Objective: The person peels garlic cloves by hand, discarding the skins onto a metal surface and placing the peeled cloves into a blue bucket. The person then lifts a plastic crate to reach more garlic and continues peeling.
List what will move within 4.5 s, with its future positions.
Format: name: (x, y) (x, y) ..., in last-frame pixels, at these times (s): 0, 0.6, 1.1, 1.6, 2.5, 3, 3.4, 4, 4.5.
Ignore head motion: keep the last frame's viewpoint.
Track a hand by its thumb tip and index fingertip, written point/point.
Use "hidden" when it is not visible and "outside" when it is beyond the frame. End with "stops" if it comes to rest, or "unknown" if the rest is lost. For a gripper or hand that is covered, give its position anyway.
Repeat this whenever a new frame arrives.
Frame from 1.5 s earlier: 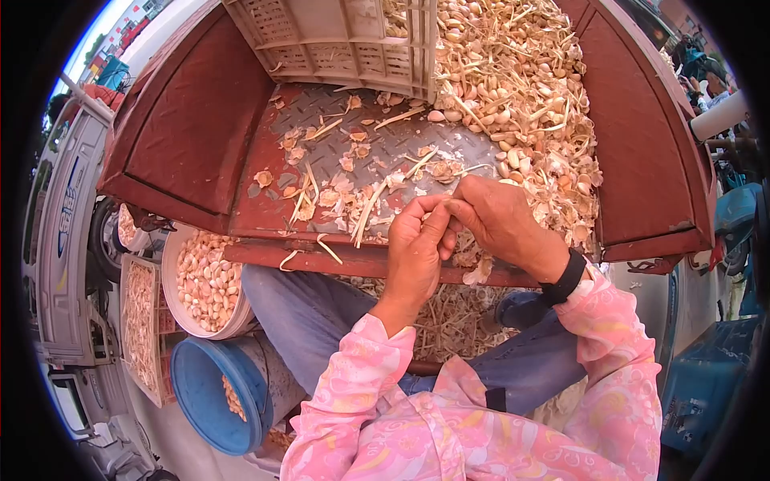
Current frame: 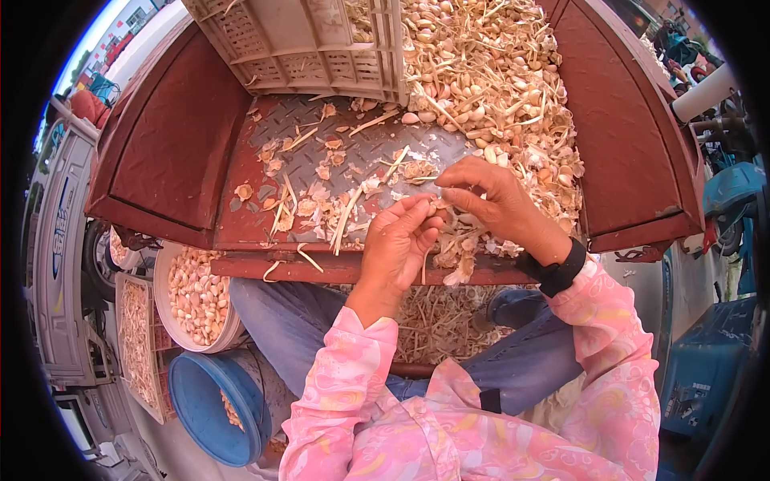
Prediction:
garlic clove: (433, 207) (413, 193) (430, 206) (445, 226) hidden hidden hidden hidden hidden
small garlic clove: hidden hidden hidden hidden hidden hidden hidden (453, 217) (401, 213)
left hand: (417, 202)/(428, 195) (401, 184)/(410, 177) (429, 205)/(429, 194) (436, 229)/(440, 217) outside (179, 305)/(171, 297) (423, 225)/(420, 210) (455, 223)/(452, 207) (395, 207)/(402, 200)
right hand: (450, 197)/(444, 186) (446, 186)/(446, 179) (448, 205)/(446, 194) (483, 166)/(488, 163) (491, 203)/(494, 200) (489, 220)/(489, 220) (467, 216)/(468, 208) (469, 215)/(470, 213) (466, 201)/(469, 192)

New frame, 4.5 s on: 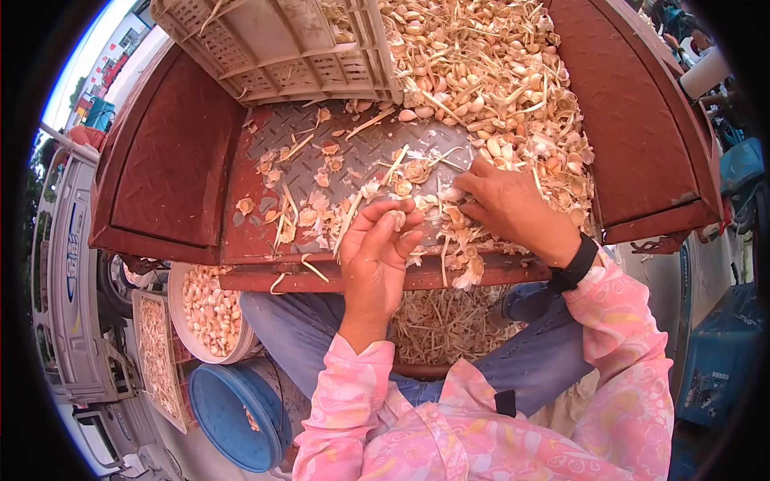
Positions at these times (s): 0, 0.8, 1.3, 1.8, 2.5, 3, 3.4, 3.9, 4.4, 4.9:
white garlic clove: (451, 195) (448, 220) (418, 214) (488, 381) (438, 279) (414, 234) (433, 228) (439, 228) (449, 229) (448, 230)
left hand: (392, 215)/(399, 205) (458, 226)/(452, 210) (413, 222)/(414, 194) (472, 389)/(509, 382) outside (394, 243)/(401, 214) (421, 236)/(423, 211) (424, 236)/(429, 215) (442, 236)/(438, 218) (435, 236)/(436, 216)
right hand: (470, 199)/(472, 190) (460, 204)/(474, 202) (502, 148)/(502, 142) (482, 162)/(482, 150) (483, 125)/(477, 118) (451, 180)/(451, 172) (448, 232)/(446, 219) (459, 230)/(454, 222) (460, 233)/(463, 222) (472, 228)/(472, 223)

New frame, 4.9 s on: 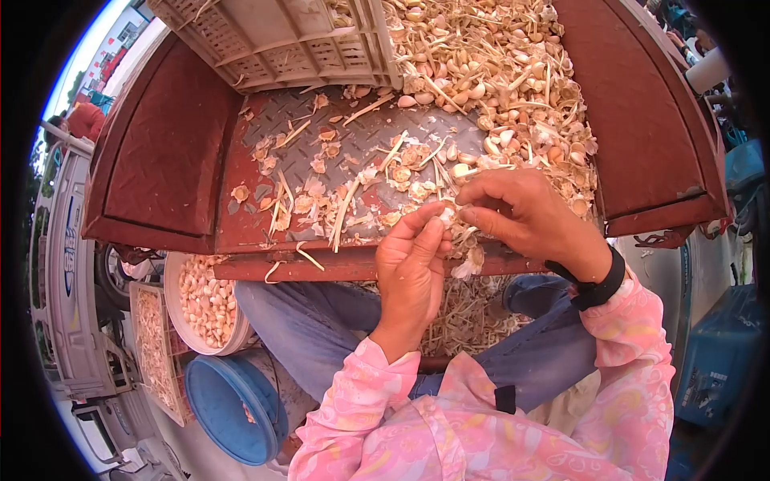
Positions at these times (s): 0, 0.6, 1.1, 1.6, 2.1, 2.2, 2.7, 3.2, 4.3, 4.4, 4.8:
cream garlic clove: hidden hidden hidden (456, 171) (433, 168) (429, 167) (450, 248) hidden (430, 258) (436, 257) (319, 272)
left hand: (434, 223)/(435, 202) (448, 223)/(447, 209) (428, 220)/(429, 201) (425, 218)/(435, 203) (414, 177)/(422, 174) (424, 176)/(425, 167) (431, 241)/(461, 231) outside (415, 211)/(445, 205) (417, 208)/(452, 208) (298, 239)/(318, 232)
right hand: (473, 214)/(473, 209) (468, 219)/(475, 213) (470, 183)/(479, 182) (475, 175)/(487, 176) (456, 147)/(450, 142) (446, 166)/(442, 159) (474, 146)/(470, 143) (447, 151)/(443, 144) (443, 183)/(430, 176) (444, 192)/(431, 182) (464, 155)/(459, 145)

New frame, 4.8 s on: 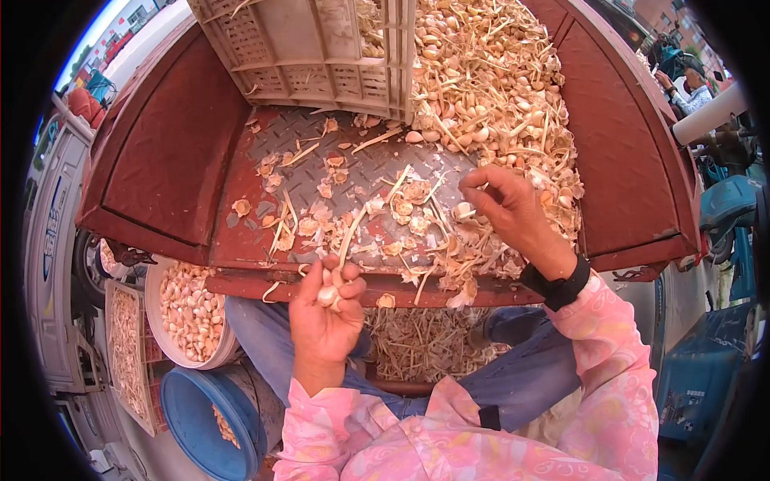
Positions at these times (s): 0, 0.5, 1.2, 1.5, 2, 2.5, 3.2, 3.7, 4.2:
tan garlic clove: hidden hidden (452, 241) (435, 244) hidden hidden hidden hidden hidden
pale garlic clove: hidden hidden hidden hidden hidden (472, 223) (456, 239) hidden hidden
left hand: (308, 262)/(330, 257) (176, 295)/(173, 285) (444, 241)/(445, 232) (428, 242)/(431, 229) (451, 236)/(453, 231) (468, 228)/(470, 212) (459, 242)/(453, 227) outside/(548, 470) outside
right hand: (471, 196)/(468, 187) (473, 188)/(476, 183) (467, 242)/(475, 236) (513, 200)/(519, 199) (498, 221)/(500, 209) (478, 237)/(475, 214) (464, 227)/(460, 232) (491, 179)/(491, 171) (489, 197)/(486, 187)

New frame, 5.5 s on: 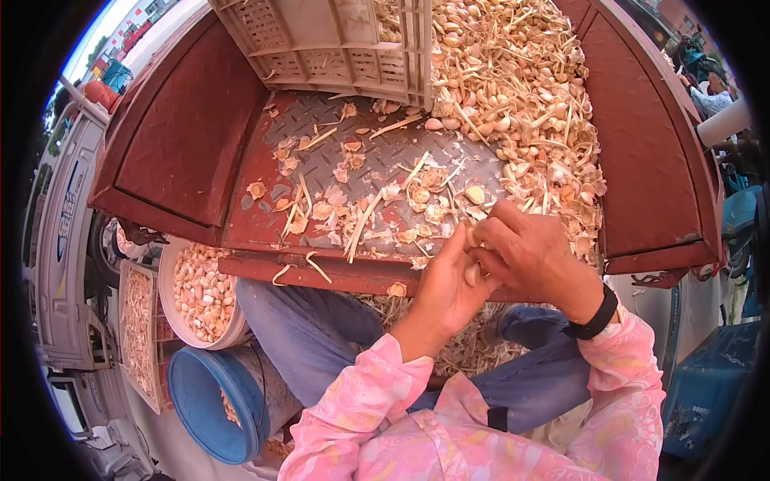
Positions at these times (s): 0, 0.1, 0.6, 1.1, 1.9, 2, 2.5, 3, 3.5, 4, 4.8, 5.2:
pale garlic clove: (473, 275) (475, 292) (346, 265) hidden hidden hidden hidden hidden hidden hidden hidden hidden
short bent garlic stalk: (280, 273) (280, 273) (280, 273) (280, 273) (280, 273) (280, 273) (302, 278) hidden hidden hidden hidden hidden
left hand: (451, 226)/(483, 227) (450, 222)/(485, 226) (318, 205)/(359, 220) (174, 277)/(175, 269) (169, 284)/(181, 274) (179, 293)/(170, 289) (294, 287)/(291, 272) (395, 330)/(404, 324) (486, 316)/(508, 312) (218, 174)/(229, 158) (163, 295)/(166, 289) (431, 354)/(424, 338)
right hand: (486, 252)/(491, 240) (475, 260)/(481, 244) (491, 274)/(491, 267) (464, 309)/(460, 301) (475, 312)/(467, 304) (474, 315)/(467, 305) (457, 326)/(455, 317) (457, 352)/(450, 344) (579, 353)/(584, 347) (618, 356)/(613, 361) (498, 375)/(496, 376) (478, 336)/(476, 330)

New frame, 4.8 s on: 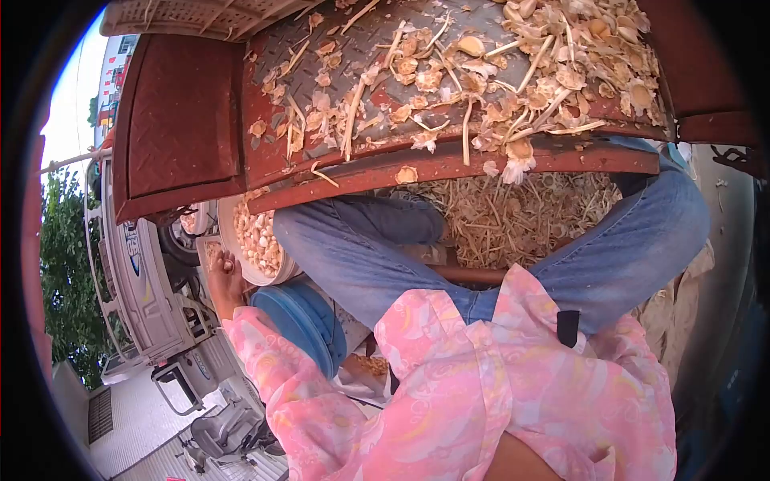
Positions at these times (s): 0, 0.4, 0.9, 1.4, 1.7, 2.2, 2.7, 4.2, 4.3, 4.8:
left hand: (220, 253)/(223, 247) (479, 247)/(473, 228) (438, 212)/(421, 210) (550, 240)/(542, 230) (546, 210)/(544, 203) (560, 238)/(551, 233) (510, 258)/(496, 244) (435, 129)/(411, 77) (427, 125)/(389, 70) (417, 115)/(377, 61)
right hand: (573, 269)/(572, 270) (547, 221)/(546, 214) (608, 247)/(609, 247) (622, 261)/(624, 260) (621, 236)/(623, 235) (595, 209)/(597, 206) (586, 222)/(587, 218) (527, 28)/outside outside outside

